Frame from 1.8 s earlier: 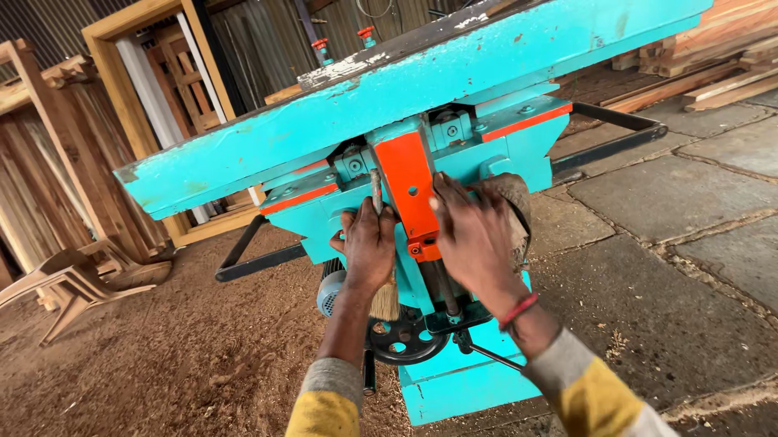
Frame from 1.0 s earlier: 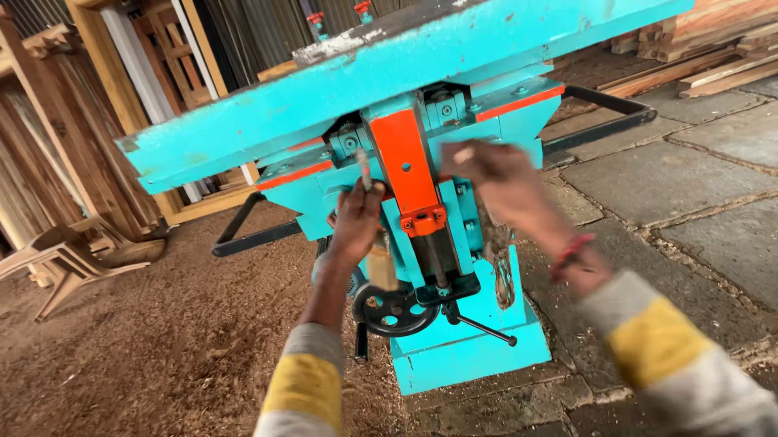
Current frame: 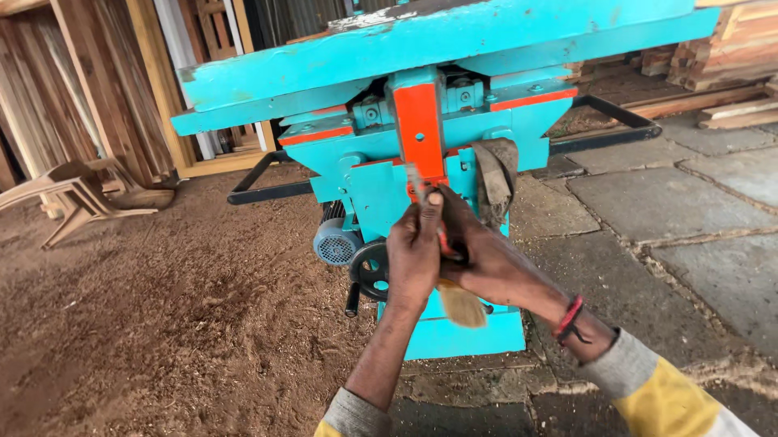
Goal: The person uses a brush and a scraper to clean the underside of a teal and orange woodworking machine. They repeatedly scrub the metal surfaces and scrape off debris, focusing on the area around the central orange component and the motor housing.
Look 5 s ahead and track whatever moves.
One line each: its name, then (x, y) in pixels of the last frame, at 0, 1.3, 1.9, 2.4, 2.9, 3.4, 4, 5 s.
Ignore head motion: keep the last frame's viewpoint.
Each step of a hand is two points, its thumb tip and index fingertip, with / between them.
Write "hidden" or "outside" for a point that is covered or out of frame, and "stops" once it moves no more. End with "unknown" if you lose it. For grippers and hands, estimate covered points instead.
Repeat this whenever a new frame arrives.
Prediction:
paintbrush with red handle: (446, 249) (497, 95) (497, 93) (491, 101) (490, 99) (489, 99) (486, 94) (480, 95)
small piece of brown sandpaper: (451, 231) (400, 141) (394, 133) (397, 132) (394, 133) (403, 133) (390, 140) (399, 144)
left hand: (431, 198)/(441, 215) (403, 144)/(400, 143) (399, 141)/(391, 132) (401, 146)/(404, 140) (395, 142)/(393, 135) (406, 152)/(399, 135) (396, 158)/(386, 139) (396, 163)/(386, 128)
right hand: (437, 269)/(440, 186) (487, 90)/(500, 102) (486, 90)/(497, 101) (481, 86)/(501, 92) (484, 86)/(502, 95) (483, 86)/(499, 97) (472, 94)/(488, 106) (468, 96)/(482, 104)

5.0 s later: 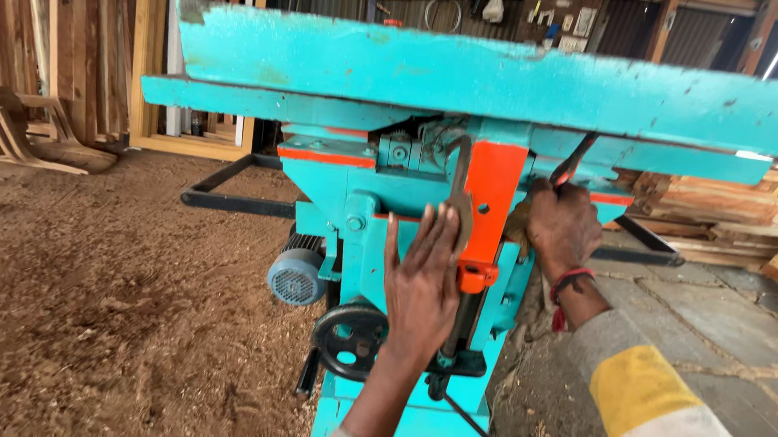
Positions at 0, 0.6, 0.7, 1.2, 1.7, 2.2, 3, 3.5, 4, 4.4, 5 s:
paintbrush with red handle: (553, 186) (556, 183) (558, 184) (556, 197) (561, 194) (566, 191) (558, 201) (527, 228) (566, 197) (568, 196) (573, 190)
small piece of brown sandpaper: (461, 221) (472, 164) (473, 186) (468, 163) (478, 218) (484, 154) (481, 161) (485, 214) (482, 165) (490, 170) (490, 158)
left hand: (448, 241)/(451, 195) (463, 215)/(463, 174) (462, 219)/(467, 176) (457, 221)/(463, 181) (471, 246)/(473, 206) (483, 206)/(480, 170) (474, 207)/(474, 173) (479, 246)/(475, 213) (480, 208)/(479, 178) (491, 211)/(483, 182) (493, 208)/(485, 178)
right hand: (541, 182)/(549, 195) (543, 183)/(546, 201) (544, 182)/(550, 197) (538, 196)/(548, 211) unknown

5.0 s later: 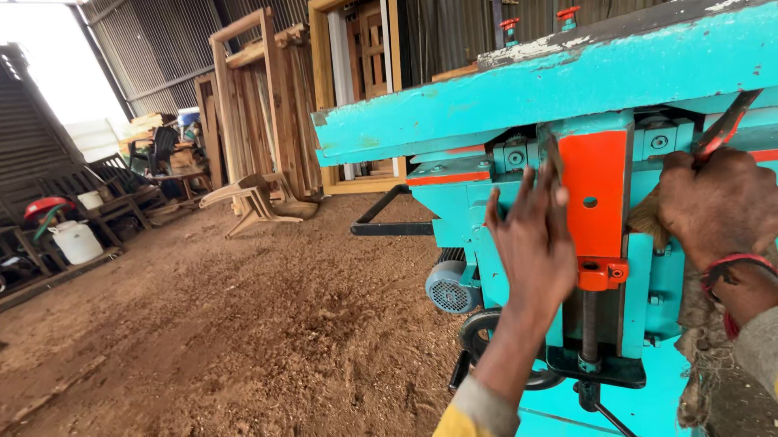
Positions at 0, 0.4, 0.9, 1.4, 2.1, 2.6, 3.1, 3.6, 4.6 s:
small piece of brown sandpaper: (552, 158) (548, 168) (500, 194) (536, 208) (547, 204) (548, 202) (551, 196) (557, 206) (549, 191)
left hand: (561, 203)/(554, 176) (554, 203)/(550, 180) (500, 199)/(503, 209) (540, 220)/(531, 209) (553, 237)/(553, 223) (560, 236)/(556, 218) (568, 245)/(558, 214) (568, 256)/(561, 225) (550, 220)/(544, 175)

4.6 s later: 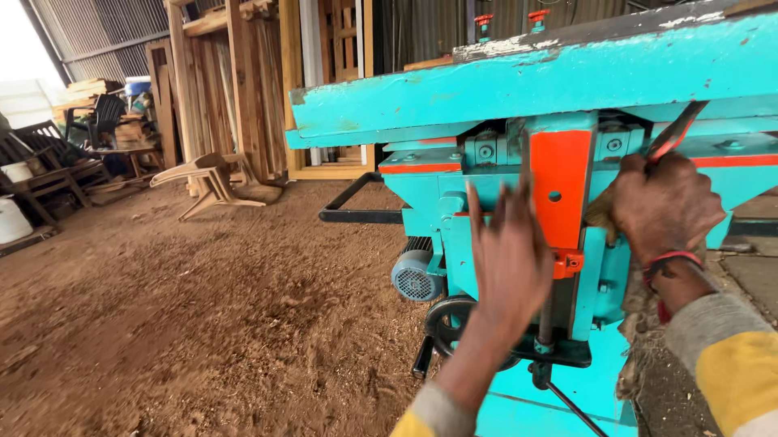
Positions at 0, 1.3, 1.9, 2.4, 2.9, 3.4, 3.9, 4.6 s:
paintbrush with red handle: (646, 161) (664, 151) (658, 152) (654, 152) stops
small piece of brown sandpaper: (525, 180) (536, 136) (515, 142) (534, 205) (527, 142) (574, 215) (521, 168) (501, 192)
left hand: (525, 208)/(522, 164) (527, 190)/(524, 148) (517, 165)/(515, 138) (519, 235)/(522, 187) (522, 177)/(521, 143) (544, 236)/(553, 188) (516, 199)/(509, 162) (501, 209)/(499, 185)
right hand: (637, 162)/(648, 179) (643, 157)/(658, 172) (636, 156)/(654, 168) (635, 158)/(650, 165) (634, 159)/(647, 171) (639, 155)/(655, 165) (633, 157)/(645, 167) (632, 156)/(642, 173)

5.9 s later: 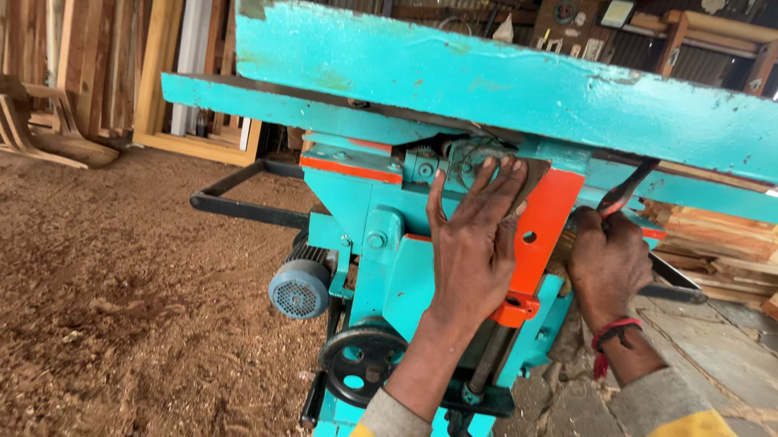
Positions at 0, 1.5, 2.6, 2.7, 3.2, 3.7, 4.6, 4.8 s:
small piece of brown sandpaper: (530, 176) (520, 175) (518, 166) (513, 183) (426, 235) (432, 256) (522, 170) (525, 181)
left hand: (509, 222)/(518, 179) (505, 217)/(508, 177) (503, 207)/(505, 170) (501, 228)/(506, 184) (436, 246)/(429, 226) (440, 248)/(443, 251) (514, 209)/(517, 164) (519, 222)/(522, 174)

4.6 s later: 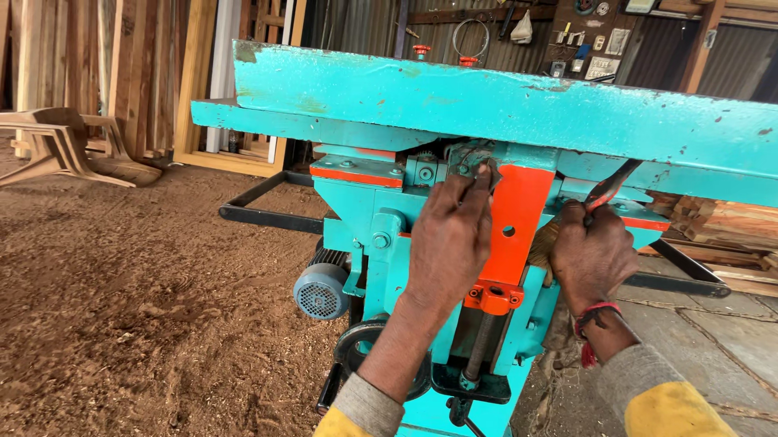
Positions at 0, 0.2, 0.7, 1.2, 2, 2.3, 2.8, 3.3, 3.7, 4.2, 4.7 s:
small piece of brown sandpaper: (489, 175) (490, 184) (486, 174) (486, 168) (469, 174) (486, 165) (483, 162) (480, 173) (483, 169) (479, 178) (478, 173)
left hand: (484, 209)/(484, 169) (487, 221)/(486, 178) (490, 192)/(489, 169) (483, 191)/(489, 178) (479, 179)/(484, 176) (489, 179)/(489, 158) (485, 180)/(486, 163) (483, 196)/(486, 180) (481, 190)/(485, 178) (478, 199)/(481, 181) (474, 203)/(479, 190)
right hand: (574, 207)/(575, 226) (573, 205)/(574, 222) (570, 206)/(575, 222) (568, 205)/(575, 219) (568, 206)/(573, 218) (567, 203)/(570, 218) (565, 202)/(571, 215) stops

